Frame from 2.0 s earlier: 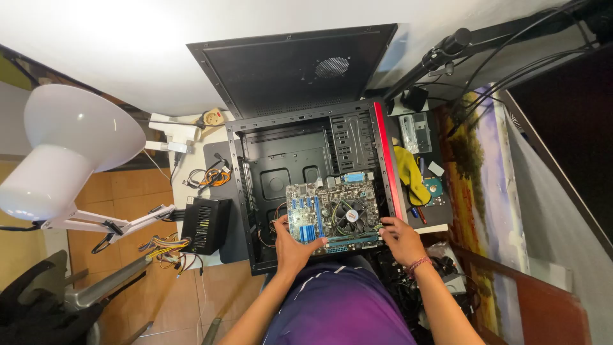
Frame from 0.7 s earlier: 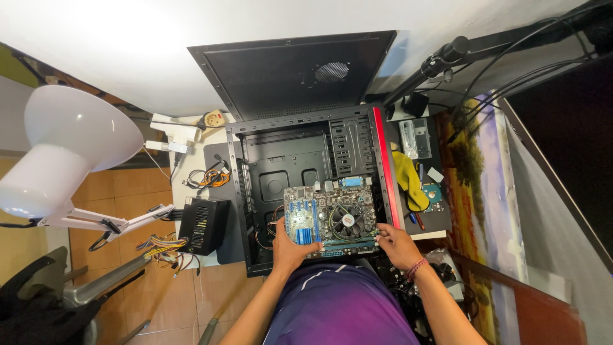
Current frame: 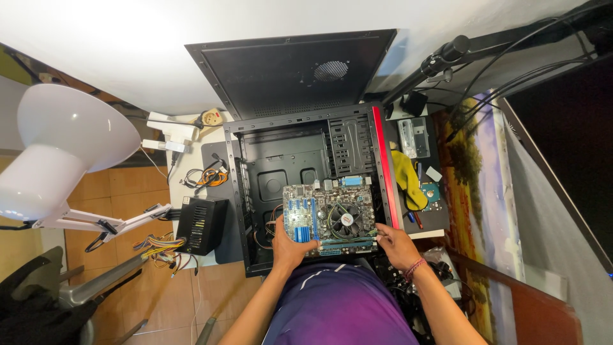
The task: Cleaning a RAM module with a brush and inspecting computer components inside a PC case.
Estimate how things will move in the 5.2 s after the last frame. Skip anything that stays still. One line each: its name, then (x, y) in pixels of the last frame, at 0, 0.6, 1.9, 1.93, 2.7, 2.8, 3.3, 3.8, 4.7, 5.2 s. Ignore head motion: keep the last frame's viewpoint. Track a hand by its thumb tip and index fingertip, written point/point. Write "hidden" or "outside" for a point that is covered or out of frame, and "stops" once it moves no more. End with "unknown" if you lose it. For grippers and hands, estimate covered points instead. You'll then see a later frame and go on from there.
motherboard with CPU fan: (330, 217) (331, 216) (330, 215) (330, 215) (331, 217) (331, 216) (331, 218) (331, 217) (328, 216) (316, 212)
green RAM module: (348, 242) (347, 242) (345, 242) (345, 242) (354, 152) (351, 146) (346, 143) stops
left hand: (317, 242)/(289, 214) (316, 242)/(288, 213) (310, 231)/(290, 213) (310, 230)/(290, 212) (304, 226)/(292, 212) (304, 226)/(292, 212) (304, 226)/(293, 213) (304, 226)/(293, 213) (295, 222)/(285, 211) (281, 208)/(273, 198)
right hand: (377, 237)/(377, 225) (378, 237)/(377, 224) (366, 240)/(368, 235) (366, 240)/(368, 235) (367, 165)/(369, 163) (362, 157)/(365, 157) (357, 153)/(361, 152) (360, 154)/(362, 153) (366, 204)/(373, 194) (359, 206)/(365, 204)

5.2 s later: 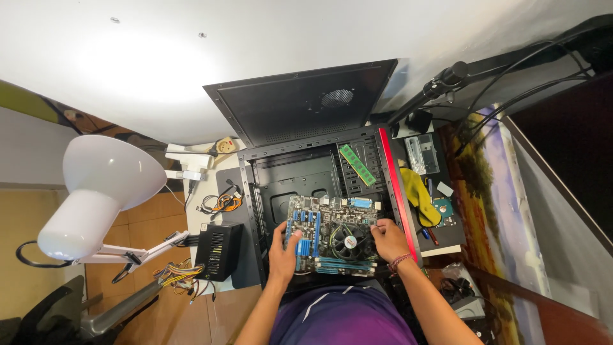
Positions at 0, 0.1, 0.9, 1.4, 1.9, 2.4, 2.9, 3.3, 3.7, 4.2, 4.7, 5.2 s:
motherboard with CPU fan: (331, 235) (327, 233) (304, 221) (305, 222) (299, 219) (300, 214) (304, 217) (304, 220) (305, 220) (304, 219) (306, 209) (311, 212)
left hand: (298, 233)/(289, 223) (292, 228)/(284, 218) (296, 185)/(278, 176) (296, 170)/(290, 172) (298, 172)/(289, 169) (296, 164)/(290, 165) (299, 177)/(292, 165) (298, 183)/(290, 170) (296, 185)/(287, 169) (294, 185)/(286, 168) (302, 212)/(301, 202) (313, 235)/(309, 224)
right hand: (373, 226)/(379, 224) (368, 230)/(373, 227) (330, 249)/(334, 245) (325, 252)/(327, 252) (312, 248)/(315, 251) (307, 236)/(310, 242) (315, 238)/(314, 242) (317, 239)/(315, 244) (318, 237)/(317, 244) (315, 243)/(318, 248) (357, 170)/(362, 160) (358, 160)/(364, 149)

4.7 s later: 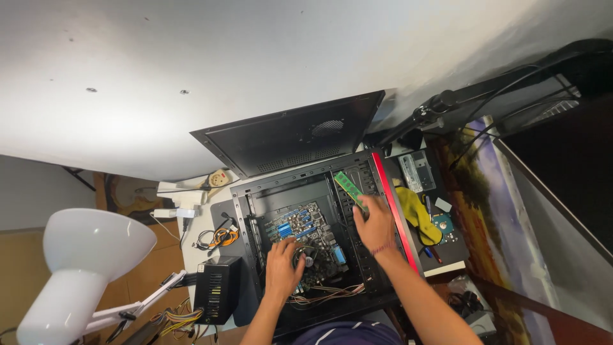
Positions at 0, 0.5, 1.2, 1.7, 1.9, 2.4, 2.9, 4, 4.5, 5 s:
green RAM module: (353, 192) (348, 182) (335, 205) (351, 246) (353, 248) (348, 252) (341, 253) (342, 268) stops
yellow cleaning cloth: (418, 215) (418, 215) (418, 215) (418, 215) (418, 215) (405, 210) (445, 156) (397, 160) stops
small yellow-handled brush: hidden hidden hidden hidden hidden hidden (454, 209) (454, 209) (442, 219) (431, 228)
left hand: (303, 255)/(300, 245) (316, 279)/(311, 268) (332, 253)/(326, 238) (382, 254)/(371, 234) (377, 248)/(369, 230) (371, 252)/(363, 236) (362, 252)/(357, 238) (361, 261)/(354, 248) (361, 262)/(354, 249) (356, 265)/(351, 251)
right hand: (355, 208)/(359, 197) (355, 195)/(360, 184) (354, 222)/(356, 210) (388, 262)/(381, 248) (388, 254)/(385, 249) (419, 230)/(431, 212) (466, 172)/(469, 166) (424, 211)/(433, 206) (417, 218)/(421, 214) (430, 238)/(430, 220)

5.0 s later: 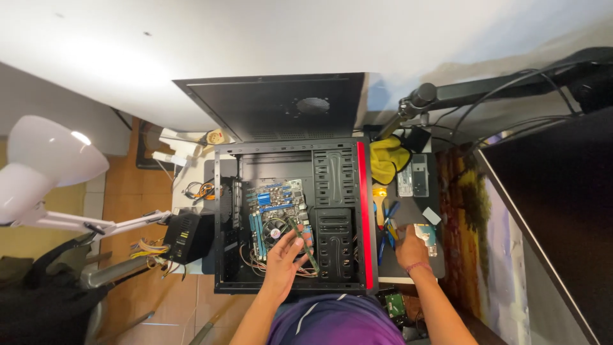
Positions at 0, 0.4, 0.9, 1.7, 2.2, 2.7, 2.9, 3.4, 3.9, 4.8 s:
green RAM module: (304, 245) (297, 245) (254, 247) (208, 255) (215, 255) (246, 254) (260, 257) (284, 257) (288, 258) (281, 261)
small yellow-handled brush: (392, 231) (370, 217) (288, 248) (200, 259) (184, 262) (233, 265) (268, 258) (290, 268) (260, 279) (261, 286)
left hand: (299, 240)/(302, 228) (290, 243)/(298, 226) (240, 243)/(261, 223) (197, 245)/(222, 229) (204, 250)/(231, 233) (235, 244)/(258, 233) (249, 246)/(272, 233) (272, 246)/(292, 232) (276, 248)/(294, 231) (269, 256)/(287, 237)
right hand: (399, 245)/(405, 227) (380, 223)/(385, 213) (313, 239)/(323, 236) (250, 245)/(252, 235) (250, 247)/(253, 234) (289, 249)/(293, 237) (312, 245)/(314, 232) (331, 250)/(332, 235) (309, 260)/(305, 246) (310, 256)/(306, 245)

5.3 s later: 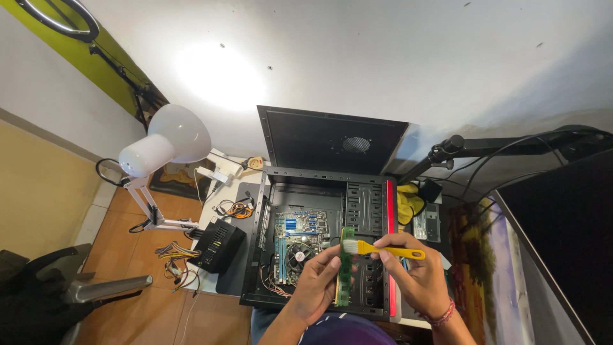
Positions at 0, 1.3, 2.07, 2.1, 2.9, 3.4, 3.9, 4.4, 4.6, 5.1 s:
green RAM module: (344, 266) (346, 267) (346, 264) (346, 264) (349, 262) (345, 260) (341, 260) (338, 250) stops
small yellow-handled brush: (384, 250) (385, 248) (393, 249) (391, 249) (396, 244) (400, 234) (399, 230) (398, 230) (401, 233) (408, 231)
left hand: (337, 258)/(350, 247) (338, 258)/(351, 246) (338, 256)/(351, 246) (338, 256)/(351, 246) (342, 254)/(352, 239) (341, 255)/(348, 236) (340, 257)/(343, 234) (344, 256)/(334, 221) stops
right hand: (384, 254)/(378, 246) (386, 249)/(382, 242) (392, 248)/(389, 242) (392, 248)/(389, 241) (396, 244)/(393, 236) (401, 233)/(398, 225) (397, 230)/(393, 222) (401, 235)/(396, 226) (406, 234)/(401, 225) (413, 233)/(409, 225)

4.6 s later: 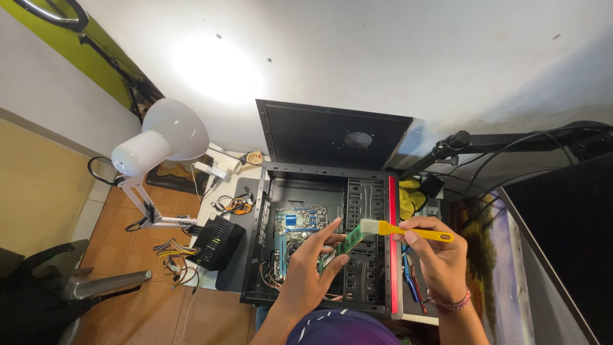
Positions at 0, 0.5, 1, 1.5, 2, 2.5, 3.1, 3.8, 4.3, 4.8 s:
green RAM module: (342, 248) (344, 250) (349, 269) (350, 264) (350, 262) (345, 258) stops
small yellow-handled brush: (406, 232) (413, 230) (403, 237) (412, 226) (418, 228) (394, 251) (397, 234) (398, 233) (394, 235) (388, 245)
left hand: (347, 258)/(338, 218) (348, 258)/(339, 222) (350, 259)/(346, 230) (347, 253)/(347, 232) (346, 252)/(345, 229) (341, 247)/(344, 227) (334, 244)/(342, 227) stops
right hand: (411, 233)/(406, 223) (418, 232)/(413, 224) (407, 238)/(403, 228) (411, 227)/(409, 219) (424, 227)/(423, 218) (403, 248)/(397, 242) (394, 249)/(387, 241) (395, 243)/(391, 236) (393, 241)/(388, 232) (386, 247)/(381, 242)

